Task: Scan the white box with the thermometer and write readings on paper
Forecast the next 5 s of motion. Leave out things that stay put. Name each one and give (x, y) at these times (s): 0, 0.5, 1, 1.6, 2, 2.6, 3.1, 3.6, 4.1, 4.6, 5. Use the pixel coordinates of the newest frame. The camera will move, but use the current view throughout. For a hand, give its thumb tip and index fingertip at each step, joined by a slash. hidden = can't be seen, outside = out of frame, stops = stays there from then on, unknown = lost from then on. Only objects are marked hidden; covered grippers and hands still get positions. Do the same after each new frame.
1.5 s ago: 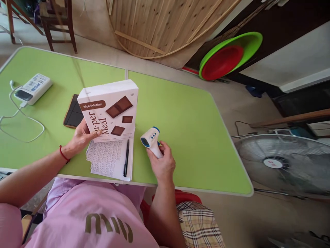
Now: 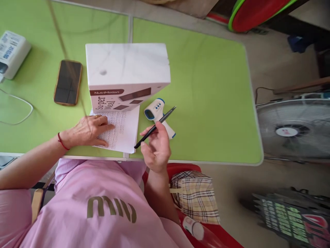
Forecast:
black pen: (155, 127) (150, 152) (147, 149) (145, 149) (145, 150) (146, 151) stops
left hand: (111, 145)/(112, 128) (115, 144)/(117, 132) (115, 146)/(119, 136) stops
right hand: (142, 142)/(155, 123) (145, 145)/(138, 135) (130, 139)/(131, 141) (129, 138)/(128, 141) (129, 138)/(128, 142) (130, 139)/(129, 142) stops

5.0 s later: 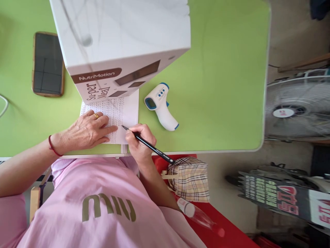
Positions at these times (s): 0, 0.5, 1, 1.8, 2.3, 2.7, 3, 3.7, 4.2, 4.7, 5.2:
white Super Meal box: (120, 46) (120, 46) (120, 46) (122, 66) (125, 73) (126, 74) (132, 69) (153, 43) (149, 48) (149, 50) (149, 52)
white and blue infrared thermometer: (160, 105) (160, 105) (160, 105) (155, 105) (156, 106) (157, 106) (155, 105) stops
black pen: (148, 145) (154, 148) (133, 126) (127, 134) stops
right hand: (129, 130)/(129, 134) (137, 129)/(136, 128) (141, 118)/(131, 107) (151, 115)/(161, 105) (154, 115)/(162, 105) (154, 115)/(162, 106) (153, 114)/(160, 104) stops

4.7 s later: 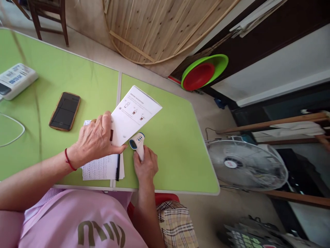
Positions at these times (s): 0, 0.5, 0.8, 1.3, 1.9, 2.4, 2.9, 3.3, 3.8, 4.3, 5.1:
white Super Meal box: (133, 114) (134, 115) (134, 115) (126, 105) (121, 117) (121, 121) (119, 116) (120, 115) (115, 113) (113, 110) (116, 111)
white and blue infrared thermometer: (138, 144) (138, 144) (138, 145) (138, 144) (166, 165) (122, 163) (120, 159) (120, 159) (112, 158) (112, 156) (116, 155)
left hand: (123, 143)/(106, 121) (123, 145)/(107, 119) (123, 145)/(106, 118) (117, 136)/(103, 117) (97, 132)/(100, 120) (100, 136)/(103, 121) (103, 132)/(100, 119) (100, 129)/(100, 120) (93, 126)/(98, 118) (93, 125)/(99, 117) (95, 127)/(96, 116)
right hand: (137, 152)/(142, 146) (137, 152)/(143, 146) (137, 152)/(143, 146) (137, 152)/(142, 146) (150, 165)/(155, 155) (115, 172)/(112, 167) (116, 166)/(111, 158) (115, 167)/(110, 159) (101, 169)/(102, 164) (100, 168)/(101, 163) (107, 163)/(104, 162)

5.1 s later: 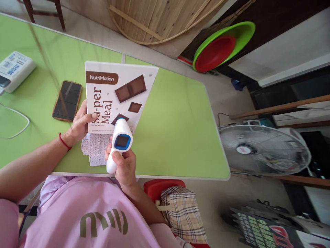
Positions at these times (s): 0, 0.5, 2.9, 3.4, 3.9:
white Super Meal box: (119, 96) (114, 90) (128, 93) stops
white and blue infrared thermometer: (120, 142) (148, 130) (150, 133) stops
black pen: (122, 150) (122, 150) (139, 159) (143, 156) (139, 155)
right hand: (111, 151)/(109, 150) (140, 140)/(151, 129) (123, 150)/(121, 145) (128, 146)/(129, 148) (123, 145)/(124, 150)

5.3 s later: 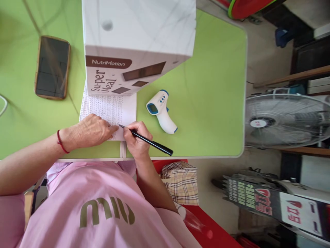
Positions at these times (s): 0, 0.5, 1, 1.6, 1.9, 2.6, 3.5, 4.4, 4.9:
white Super Meal box: (136, 47) (136, 47) (136, 47) (136, 47) (136, 47) (136, 47) (128, 49) (123, 63) (119, 72)
white and blue infrared thermometer: (161, 111) (161, 111) (161, 111) (161, 111) (161, 111) (161, 111) (161, 111) (173, 138) (129, 128)
black pen: (146, 140) (147, 139) (150, 140) (149, 139) (150, 139) (151, 140) (125, 131) stops
left hand: (108, 130)/(109, 130) (109, 130)/(110, 129) (109, 130)/(109, 129) (109, 129)/(109, 129) (110, 130)/(110, 129) (110, 131)/(108, 129) (102, 98)/(84, 52) (99, 91)/(88, 68) (101, 92)/(93, 77)
right hand: (126, 127)/(128, 133) (127, 127)/(128, 132) (129, 127)/(129, 132) (128, 126)/(129, 132) (128, 127)/(129, 131) (131, 127)/(131, 132) (144, 121)/(139, 110) (151, 146)/(148, 126) (120, 136)/(117, 133)

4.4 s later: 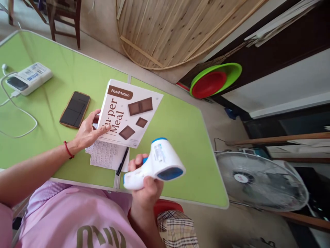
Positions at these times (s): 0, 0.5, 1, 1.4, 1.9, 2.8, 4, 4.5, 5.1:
white Super Meal box: (128, 114) (125, 118) (126, 118) (126, 118) (126, 118) (126, 118) (127, 105) (131, 106) (131, 106)
white and blue infrared thermometer: (157, 165) (128, 156) (127, 155) (126, 155) (126, 154) (126, 155) (146, 145) (149, 147) (149, 147)
black pen: (122, 162) (122, 162) (122, 162) (122, 162) (122, 162) (122, 162) (122, 162) (127, 154) (143, 163)
left hand: (111, 127)/(105, 112) (112, 128)/(106, 117) (114, 136)/(104, 118) (114, 136)/(104, 118) (115, 136)/(106, 118) (114, 136)/(104, 119) (109, 126)/(104, 109) (112, 134)/(109, 133) (109, 159)/(109, 157)
right hand: (144, 172)/(142, 157) (121, 162)/(118, 160) (120, 161)/(115, 153) (122, 162)/(112, 158) (122, 162)/(114, 153) (122, 162)/(116, 158) (144, 151)/(149, 150) (122, 152)/(127, 149) (136, 161)/(138, 155)

